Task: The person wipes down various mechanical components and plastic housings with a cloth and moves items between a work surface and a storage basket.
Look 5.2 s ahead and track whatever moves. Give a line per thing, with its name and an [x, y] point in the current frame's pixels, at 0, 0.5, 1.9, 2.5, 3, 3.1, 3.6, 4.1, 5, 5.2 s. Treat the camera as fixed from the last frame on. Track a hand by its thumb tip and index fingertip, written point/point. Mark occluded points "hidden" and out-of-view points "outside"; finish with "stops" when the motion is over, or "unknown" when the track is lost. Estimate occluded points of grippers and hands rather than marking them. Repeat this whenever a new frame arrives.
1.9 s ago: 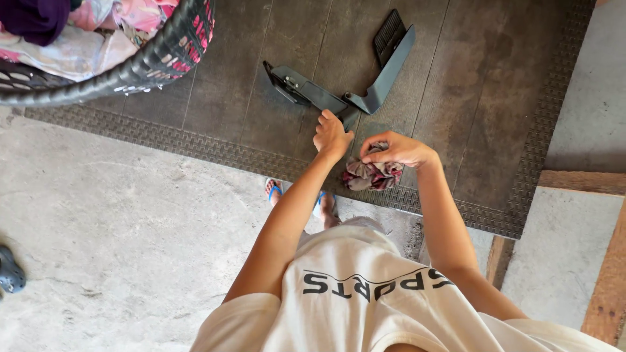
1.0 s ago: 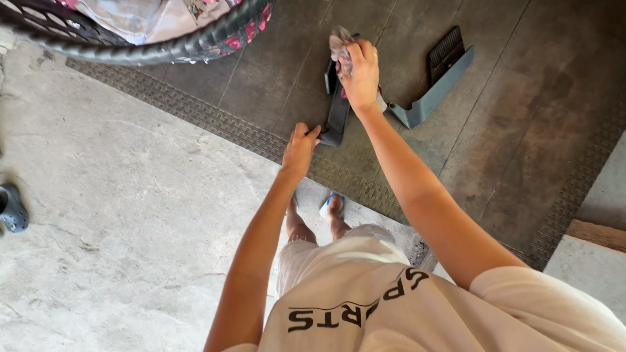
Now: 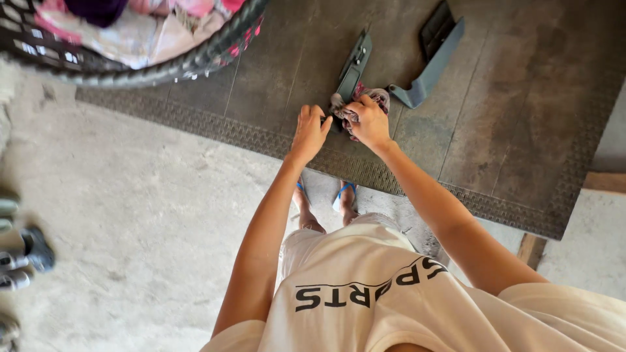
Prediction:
dark gray metal footrest bracket: [348, 80] [435, 115] outside [621, 145] [603, 132] [604, 128] [594, 123] [539, 134] [492, 139] [488, 141]
pink and gray patterned cloth: [358, 108] [474, 127] outside outside outside outside outside [597, 182] [546, 194] [561, 184]
left hand: [328, 117]/[319, 113] [441, 73]/[423, 72] outside [555, 142]/[611, 128] [556, 124]/[611, 121] [557, 120]/[614, 120] [548, 115]/[603, 111] [507, 142]/[537, 123] [469, 145]/[501, 125] [468, 145]/[499, 126]
right hand: [348, 119]/[345, 110] [496, 103]/[499, 94] outside outside outside outside outside outside [560, 158]/[566, 149] [545, 144]/[551, 133]

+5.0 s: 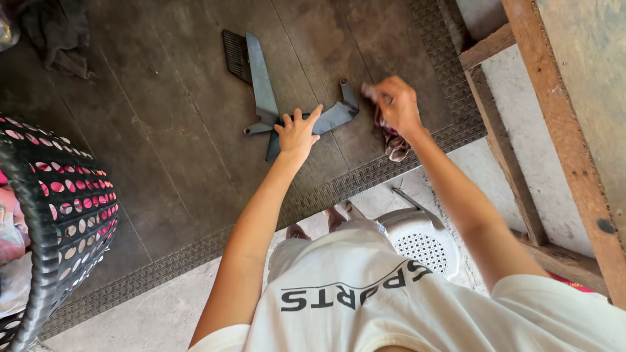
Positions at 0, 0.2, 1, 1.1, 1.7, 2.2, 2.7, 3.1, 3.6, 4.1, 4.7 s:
dark gray metal footrest bracket: [326, 120] [325, 123] [327, 116] [325, 116] [319, 118] [317, 122] [315, 107] [324, 106] [333, 94] [339, 80] [340, 83]
pink and gray patterned cloth: [391, 135] [391, 121] [387, 127] [384, 128] [378, 128] [377, 127] [377, 128] [342, 115] [359, 152] [349, 149] [353, 131]
left hand: [317, 139]/[320, 106] [317, 140]/[320, 107] [315, 159]/[308, 112] [314, 157]/[305, 113] [304, 151]/[304, 110] [306, 151]/[302, 111] [320, 115]/[299, 91] [319, 101]/[310, 85] [332, 106]/[319, 86] [340, 106]/[323, 79] [339, 108]/[326, 78]
right hand: [374, 99]/[369, 90] [351, 102]/[343, 94] [359, 96]/[359, 86] [354, 91]/[356, 80] [340, 83]/[338, 73] [332, 93]/[327, 82] [332, 101]/[322, 84] [337, 96]/[327, 84] [344, 109]/[335, 103] [354, 113]/[345, 103] [362, 82]/[358, 71]

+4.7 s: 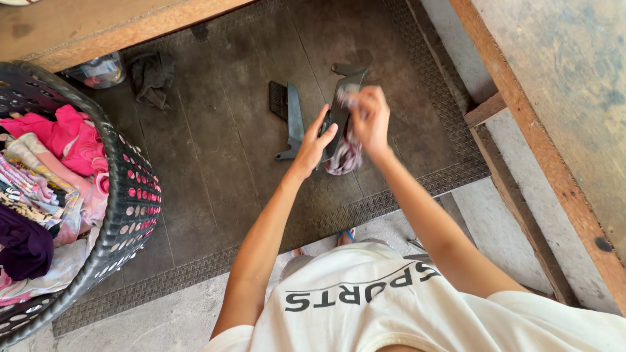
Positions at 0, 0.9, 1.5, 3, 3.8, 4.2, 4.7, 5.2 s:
dark gray metal footrest bracket: [338, 110] [315, 108] [302, 103] [356, 147] [296, 118] [289, 121] [271, 181] outside
dark gray metal footrest bracket: [291, 117] [291, 117] [291, 117] [291, 117] [291, 117] [291, 117] [249, 179] outside
pink and gray patterned cloth: [346, 147] [351, 174] [329, 174] [379, 166] [368, 160] [353, 160] stops
left hand: [336, 126]/[329, 107] [291, 111]/[311, 96] [286, 108]/[295, 88] [338, 160]/[341, 153] [298, 127]/[287, 123] [291, 130]/[289, 131] [268, 206]/[261, 203] outside
right hand: [355, 108]/[350, 98] [355, 138]/[354, 132] [331, 140]/[335, 134] [402, 146]/[405, 139] [367, 129]/[369, 123] [355, 122]/[363, 107] [291, 158]/[284, 157] [96, 331]/[105, 312]

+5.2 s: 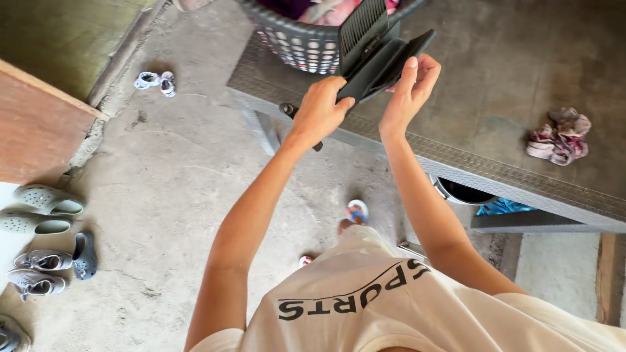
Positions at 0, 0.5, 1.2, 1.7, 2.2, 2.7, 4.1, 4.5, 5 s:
dark gray metal footrest bracket: [377, 76] outside outside outside outside outside hidden hidden hidden
dark gray metal footrest bracket: [360, 55] outside outside outside outside outside hidden hidden hidden
left hand: [351, 100]/[345, 88] outside outside outside outside outside outside outside outside
right hand: [416, 60]/[413, 57] outside outside outside outside outside outside outside outside

